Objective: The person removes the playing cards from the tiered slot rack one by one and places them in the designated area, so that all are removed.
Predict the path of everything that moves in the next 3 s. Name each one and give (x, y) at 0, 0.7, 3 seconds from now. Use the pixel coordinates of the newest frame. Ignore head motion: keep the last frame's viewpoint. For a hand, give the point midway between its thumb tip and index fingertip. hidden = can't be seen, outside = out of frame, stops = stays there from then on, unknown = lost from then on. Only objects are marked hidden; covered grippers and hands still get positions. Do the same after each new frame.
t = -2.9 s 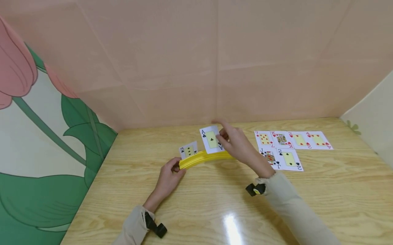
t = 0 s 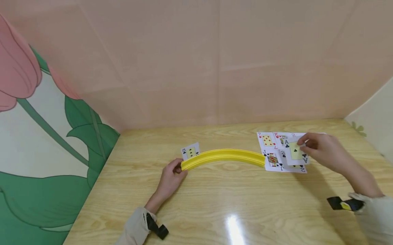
ace of clubs playing card: (295, 150) (313, 162) hidden
right hand: (306, 147) (323, 159) unknown

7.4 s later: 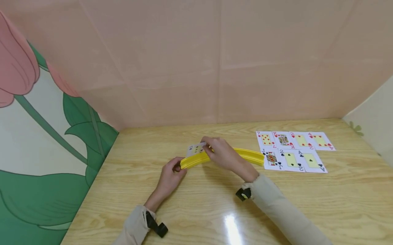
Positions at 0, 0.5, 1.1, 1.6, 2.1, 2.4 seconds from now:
three of spades playing card: (197, 149) (201, 144) (204, 139) (206, 136) (221, 140) (235, 145)
right hand: (208, 147) (212, 141) (215, 135) (216, 128) (232, 140) (247, 144)

